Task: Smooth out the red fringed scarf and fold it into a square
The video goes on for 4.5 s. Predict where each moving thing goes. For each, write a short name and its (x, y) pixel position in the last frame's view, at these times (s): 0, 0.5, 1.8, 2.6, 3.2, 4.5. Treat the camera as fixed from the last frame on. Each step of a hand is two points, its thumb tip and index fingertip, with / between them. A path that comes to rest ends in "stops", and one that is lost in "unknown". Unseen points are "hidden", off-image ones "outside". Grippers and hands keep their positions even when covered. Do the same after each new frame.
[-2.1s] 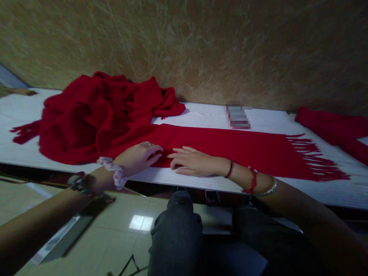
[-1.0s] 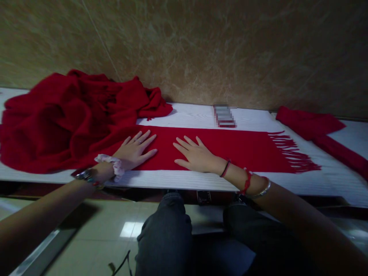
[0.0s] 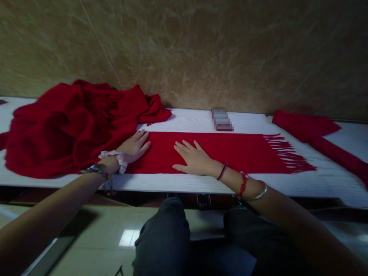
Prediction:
left hand: (150, 142)/(149, 134) (162, 148)/(163, 138) (168, 161)/(170, 144) (174, 164)/(180, 149) unknown
right hand: (172, 168)/(173, 147) (191, 161)/(191, 143) (167, 171)/(177, 146) (205, 158)/(211, 140) (253, 153)/(254, 142) (235, 167)/(229, 156)

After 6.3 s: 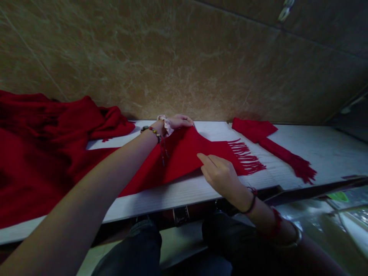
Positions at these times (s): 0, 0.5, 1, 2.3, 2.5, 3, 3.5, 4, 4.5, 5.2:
red fringed scarf: (161, 163) (168, 148) (164, 147) (150, 159) (148, 159) (152, 163) stops
right hand: (204, 163)/(197, 157) (249, 164)/(237, 156) (247, 167)/(236, 159) (244, 172)/(232, 169) (243, 174)/(233, 169) (224, 156)/(221, 146) (220, 153)/(215, 145) (222, 148)/(216, 146) (223, 147)/(217, 143) (220, 148)/(214, 144)

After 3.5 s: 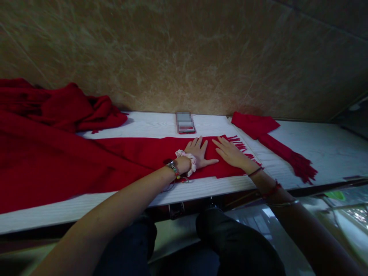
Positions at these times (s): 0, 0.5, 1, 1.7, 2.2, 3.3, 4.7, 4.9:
right hand: (216, 150)/(212, 141) (219, 145)/(213, 142) (220, 143)/(215, 138) (216, 144)/(211, 139) (217, 148)/(215, 141) (218, 148)/(214, 139) (228, 138)/(223, 133) (224, 141)/(219, 133)

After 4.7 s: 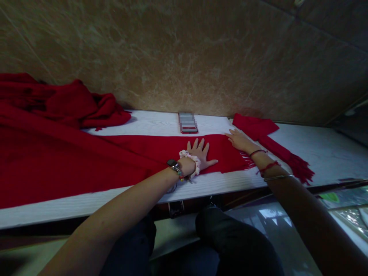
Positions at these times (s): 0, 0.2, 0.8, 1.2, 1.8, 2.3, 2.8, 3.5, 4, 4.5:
right hand: (229, 138)/(225, 133) (226, 141)/(221, 133) (228, 140)/(227, 132) (221, 144)/(218, 136) (214, 144)/(211, 136) (218, 142)/(217, 134) (182, 159)/(176, 150) stops

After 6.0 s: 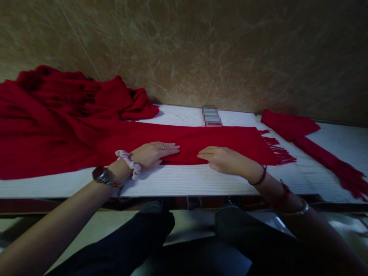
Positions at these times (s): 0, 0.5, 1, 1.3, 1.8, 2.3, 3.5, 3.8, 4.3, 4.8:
red fringed scarf: (174, 139) (177, 140) (191, 139) (190, 144) (161, 137) stops
left hand: (163, 158)/(181, 152) (169, 153)/(178, 149) (167, 153)/(180, 148) (168, 161)/(178, 157) (161, 157)/(170, 145) (193, 152)/(197, 140) unknown
right hand: (206, 161)/(196, 159) (203, 165)/(197, 157) (209, 156)/(201, 154) (210, 162)/(198, 159) (211, 164)/(199, 161) (211, 165)/(201, 152) (219, 169)/(208, 161) (220, 154)/(213, 139) (211, 155)/(207, 141) (223, 151)/(218, 139)

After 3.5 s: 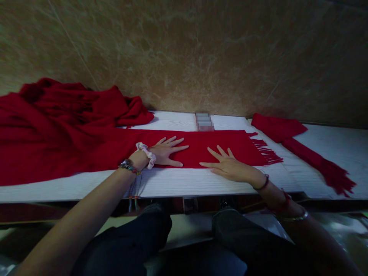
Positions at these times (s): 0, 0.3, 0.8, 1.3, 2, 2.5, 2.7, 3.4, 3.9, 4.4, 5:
right hand: (210, 171)/(200, 163) (210, 156)/(204, 142) (203, 157)/(200, 144) (214, 153)/(210, 142) (231, 150)/(226, 141) (218, 142)/(216, 134) (234, 140)/(233, 133) (234, 140)/(233, 133) (194, 156)/(191, 144) (245, 145)/(244, 137) (245, 135)/(246, 130)

